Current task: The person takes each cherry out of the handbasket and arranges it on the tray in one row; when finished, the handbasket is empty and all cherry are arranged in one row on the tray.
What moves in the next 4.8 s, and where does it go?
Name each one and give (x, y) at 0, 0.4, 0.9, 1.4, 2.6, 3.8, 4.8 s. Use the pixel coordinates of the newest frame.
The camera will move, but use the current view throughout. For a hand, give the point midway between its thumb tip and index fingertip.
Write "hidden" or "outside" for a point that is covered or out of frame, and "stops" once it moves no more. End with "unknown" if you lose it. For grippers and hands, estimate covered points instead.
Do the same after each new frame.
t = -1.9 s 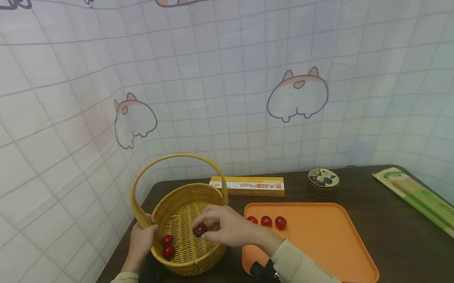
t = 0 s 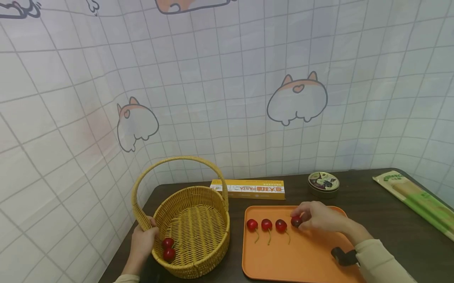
red cherry: (170, 255) (170, 255) (170, 255) (170, 255) (170, 255) (173, 255) (188, 248)
right hand: (291, 219) (291, 223) (289, 220) (285, 201) (192, 225) (179, 253) (187, 244)

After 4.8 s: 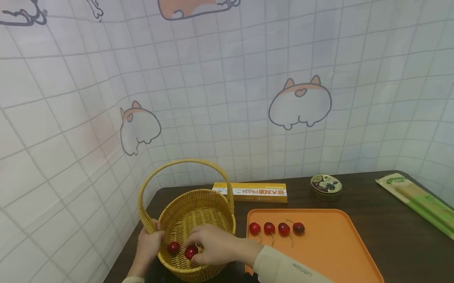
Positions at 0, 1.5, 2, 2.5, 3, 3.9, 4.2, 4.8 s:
red cherry: (191, 252) (295, 207) (315, 216) (315, 223) (313, 227) stops
right hand: (189, 248) (290, 205) (308, 214) (309, 222) (309, 225) (308, 205) (287, 205) (238, 217)

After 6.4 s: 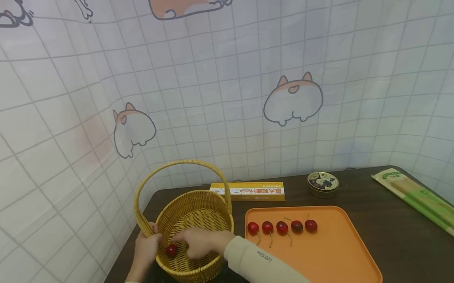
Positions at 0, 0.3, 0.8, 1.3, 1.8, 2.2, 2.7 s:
red cherry: (172, 251) (174, 258) (179, 267) (194, 240) (247, 226) (273, 214) (308, 208)
right hand: (182, 242) (179, 250) (179, 262) (193, 241) (243, 225) (267, 214) (301, 206)

